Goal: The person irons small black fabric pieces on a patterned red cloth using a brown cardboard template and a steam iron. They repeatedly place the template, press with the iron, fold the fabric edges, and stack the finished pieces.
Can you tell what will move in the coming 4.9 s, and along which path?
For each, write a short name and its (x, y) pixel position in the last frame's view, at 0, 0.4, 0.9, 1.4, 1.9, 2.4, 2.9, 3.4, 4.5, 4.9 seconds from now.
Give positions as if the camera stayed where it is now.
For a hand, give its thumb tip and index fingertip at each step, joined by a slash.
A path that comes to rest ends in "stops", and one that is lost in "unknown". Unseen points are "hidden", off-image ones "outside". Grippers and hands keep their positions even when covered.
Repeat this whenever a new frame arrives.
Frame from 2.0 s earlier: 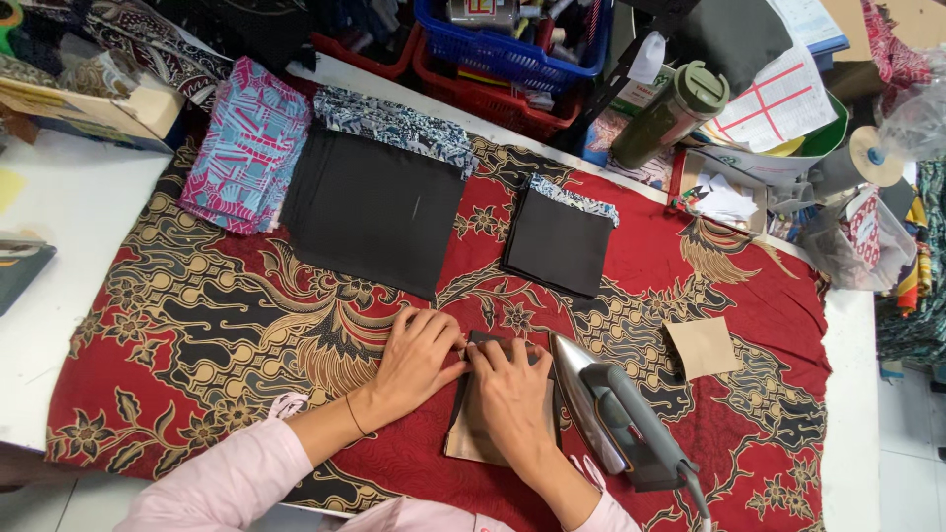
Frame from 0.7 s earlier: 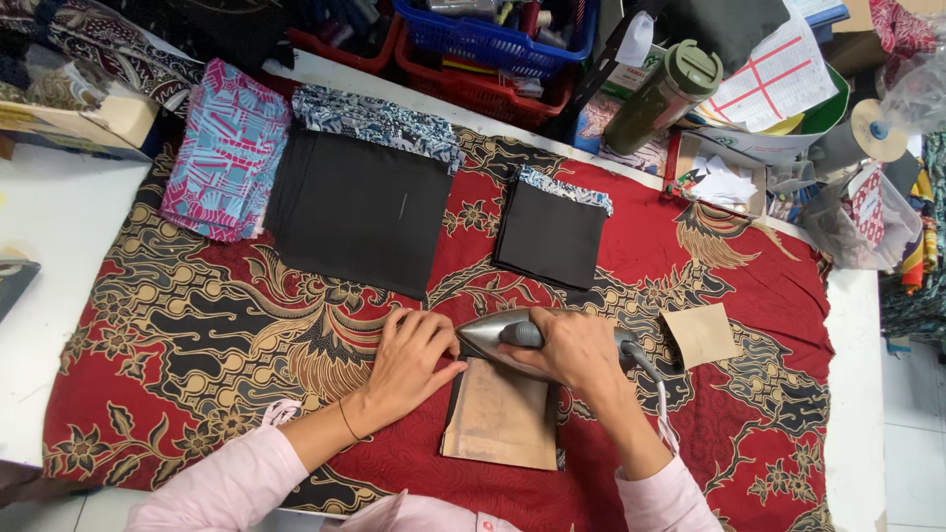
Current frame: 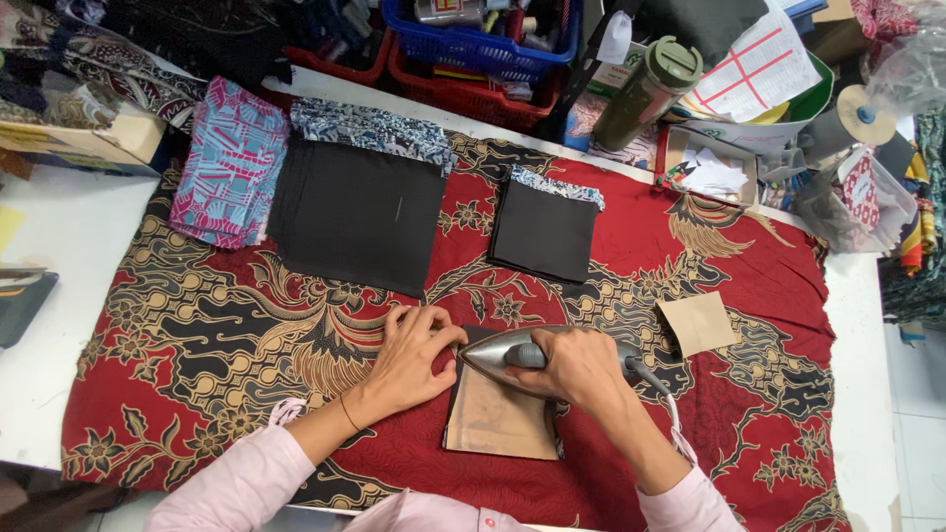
grey steam iron: (544, 364) (742, 364) (812, 339) stops
large brown cardboard template: (503, 411) (503, 411) (503, 411) (503, 411) (503, 411) (503, 411) (503, 411) (499, 404) (693, 284) (693, 284)
small folded tan cardboard: (698, 324) (698, 324) (698, 324) (596, 330) (522, 372) (483, 344) (537, 367) (647, 348) stops
left hand: (451, 363)/(459, 340) (451, 369)/(458, 349) (457, 373)/(463, 354) (456, 397)/(460, 367) (464, 434)/(474, 418) (475, 457)/(478, 447) (476, 454)/(482, 440) (484, 449)/(481, 436) (422, 449)/(434, 439) (443, 438)/(449, 429)
right hand: (508, 373)/(540, 353) (746, 350)/(755, 350) (714, 370)/(759, 371) (610, 368)/(595, 322) (527, 408)/(500, 360) (501, 368)/(471, 324) (539, 383)/(530, 349) (532, 463)/(522, 438) (545, 459)/(547, 444) (521, 486)/(535, 449)

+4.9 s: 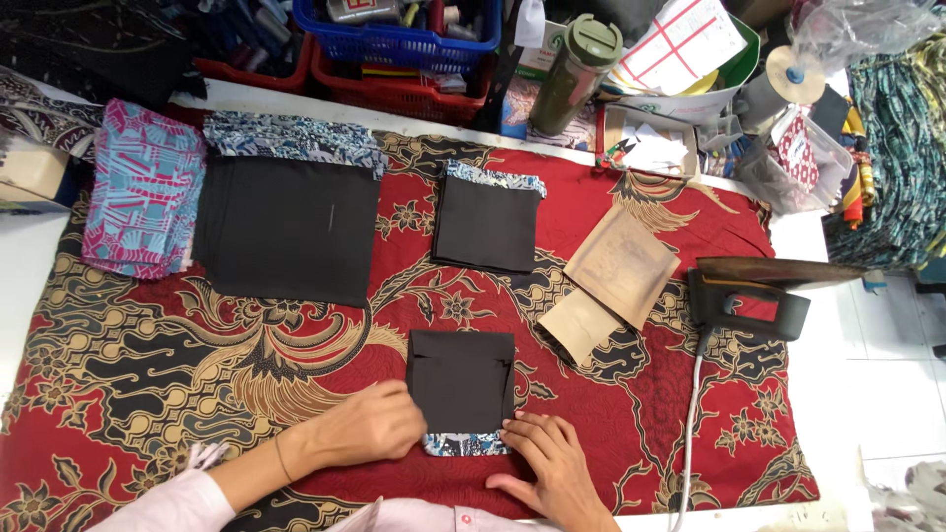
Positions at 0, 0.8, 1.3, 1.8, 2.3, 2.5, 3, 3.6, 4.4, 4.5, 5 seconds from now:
grey steam iron: (752, 299) (752, 299) (752, 299) (752, 299) (752, 299) (752, 299) (752, 299) (752, 299) (750, 275) (748, 268) (656, 346)
black fabric piece with blue patterned trim: (463, 392) (492, 198) (489, 201) (491, 207) (493, 210) (492, 211) (488, 201) stops
black fabric piece with blue patterned trim: (293, 220) (293, 220) (293, 220) (293, 220) (293, 220) (293, 220) (293, 220) (291, 192) (332, 223) (395, 281) (480, 376)
left hand: (410, 435)/(415, 425) (457, 140)/(456, 150) (453, 147)/(446, 150) (493, 195)/(501, 160) (495, 207)/(505, 164) (497, 217)/(505, 166) (501, 247)/(510, 182) (348, 134)/(348, 123) (393, 198)/(395, 189) (433, 254)/(440, 243) (476, 289)/(468, 282)
right hand: (494, 471)/(505, 433) (538, 160)/(538, 164) (533, 167)/(539, 167) (519, 261)/(523, 238) (538, 263)/(527, 250) (541, 268)/(529, 254) (600, 294)/(594, 270) (717, 352)/(724, 343) (721, 295)/(754, 287) (735, 283)/(749, 279) (647, 332)/(678, 337)

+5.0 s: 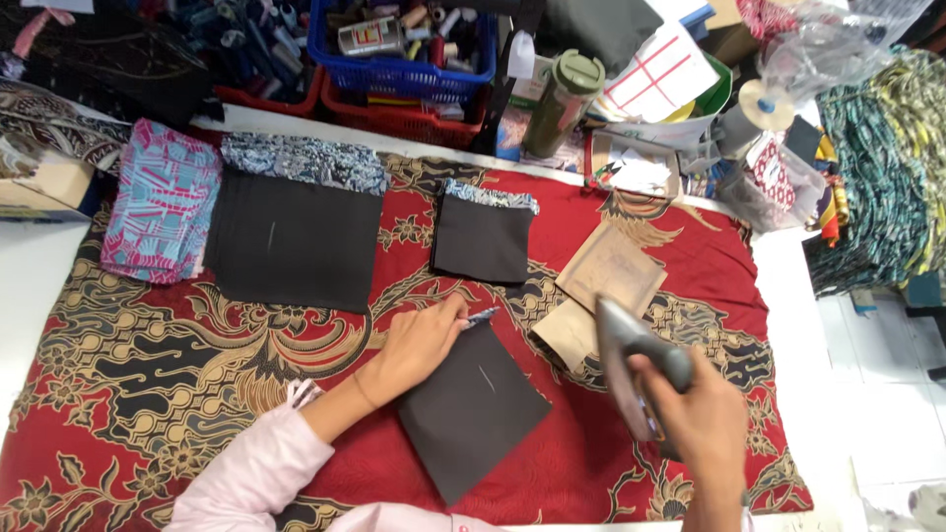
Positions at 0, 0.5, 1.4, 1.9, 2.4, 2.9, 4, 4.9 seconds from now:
grey steam iron: (645, 375) (528, 416) (717, 346) stops
large brown cardboard template: (610, 272) (610, 272) (610, 272) (615, 278) (492, 345) (442, 388) (453, 396) (463, 398)
black fabric piece with blue patterned trim: (467, 406) (451, 392) (472, 342) (473, 356) (437, 364) stops
left hand: (468, 319)/(460, 312) (450, 320)/(443, 311) (469, 308)/(467, 299) (485, 426)/(484, 422) (416, 367)/(411, 356) (401, 428)/(406, 337) (409, 448)/(417, 350) (441, 444)/(473, 385)
right hand: (636, 361)/(667, 366) (516, 410)/(546, 392) (686, 377)/(719, 385) (627, 332)/(622, 310) (551, 423)/(530, 382) (484, 454)/(471, 417) (501, 453)/(498, 421) (505, 445)/(531, 407)

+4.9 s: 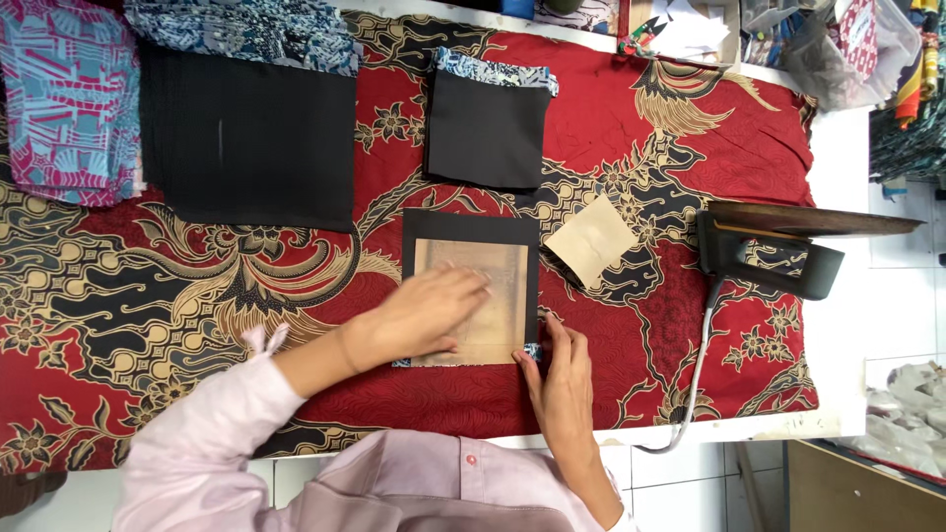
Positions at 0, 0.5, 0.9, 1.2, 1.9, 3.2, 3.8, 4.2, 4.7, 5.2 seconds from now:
grey steam iron: (774, 251) (774, 251) (774, 251) (769, 247) (547, 385) (581, 387) (736, 237) stops
small folded tan cardboard: (590, 242) (590, 242) (590, 242) (590, 242) (590, 242) (590, 242) (590, 242) (594, 230) (528, 280) (506, 226)
left hand: (449, 348)/(484, 288) (500, 348)/(539, 330) (489, 345)/(519, 336) (482, 345)/(518, 333) (477, 338)/(499, 310) (462, 327)/(512, 269) (463, 327)/(510, 268) (462, 329)/(507, 271) (460, 333)/(499, 259) (456, 328)/(487, 240)
right hand: (518, 352)/(549, 314) (518, 369)/(526, 356) (676, 306)/(742, 300) (762, 261)/(785, 255) (555, 363)/(586, 372) (592, 367)/(619, 354) (683, 277)/(706, 276) (588, 266)/(586, 222) (550, 308)/(511, 280) (543, 255)/(504, 224)

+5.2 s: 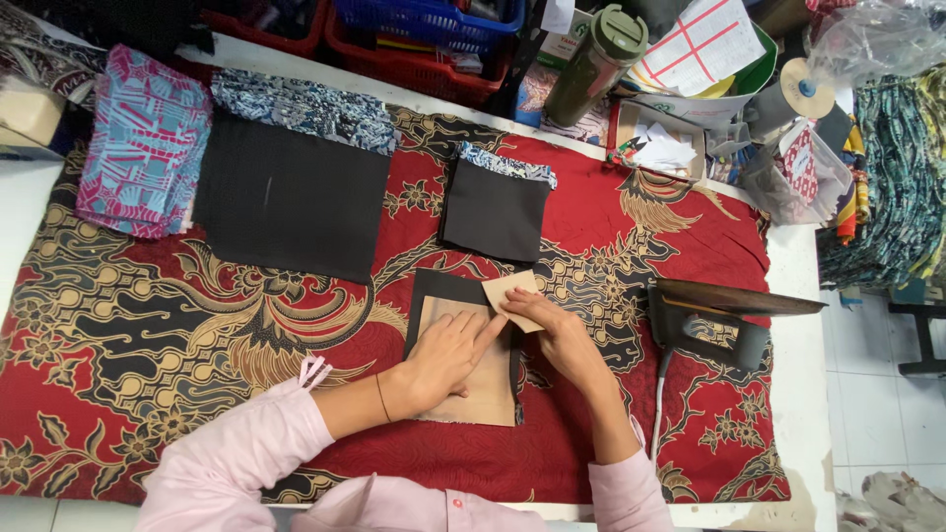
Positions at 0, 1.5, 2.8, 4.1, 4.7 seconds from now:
grey steam iron: (712, 324) (712, 324) (542, 417) (453, 404) (454, 378)
small folded tan cardboard: (516, 300) (607, 267) stops
left hand: (462, 394)/(498, 312) (404, 401)/(410, 355) (412, 397)/(415, 355) (436, 305)/(439, 300) (457, 272)/(450, 270)
right hand: (546, 330)/(514, 299) (441, 406)/(441, 348) (556, 410)/(582, 399) (446, 392)/(476, 387) (446, 358)/(478, 356)

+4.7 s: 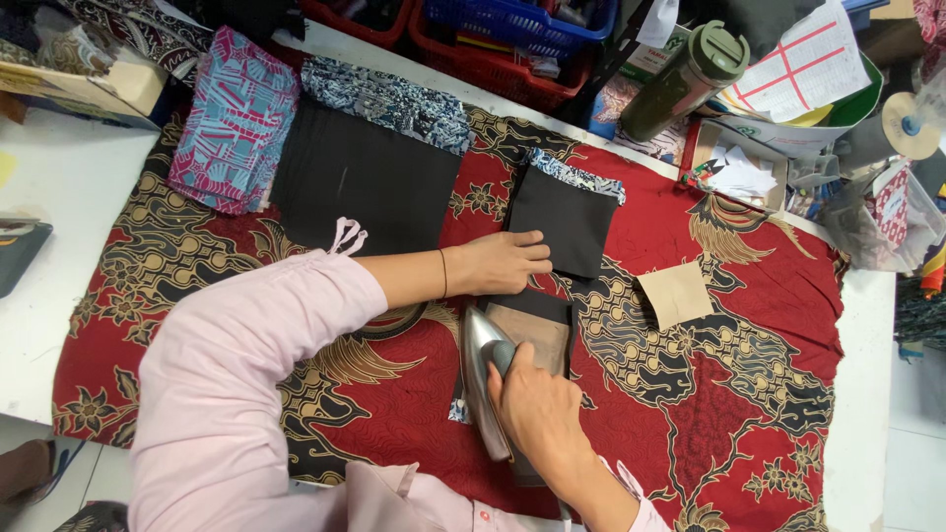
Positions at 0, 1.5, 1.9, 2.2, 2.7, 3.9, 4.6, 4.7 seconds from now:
grey steam iron: (498, 387) (798, 376) (811, 375) stops
small folded tan cardboard: (676, 294) (676, 294) (676, 281) (546, 290) (470, 326) (713, 304) stops
black fabric piece with blue patterned trim: (529, 343) (529, 343) (529, 343) (529, 343) (529, 343) (529, 343) (537, 365) (537, 362)
left hand: (509, 281)/(502, 277) (457, 380)/(474, 367) (460, 380)/(478, 368) (467, 393)/(482, 377) (488, 415)/(485, 398) (532, 374)/(545, 367) (541, 387)/(563, 370) (537, 388)/(565, 368)
right hand: (492, 367)/(523, 369) (779, 391)/(797, 395) (655, 295)/(672, 264) (572, 323)/(541, 286) (481, 361)/(453, 328) (648, 335)/(668, 314) (576, 324)/(585, 305) (576, 323)/(584, 308)

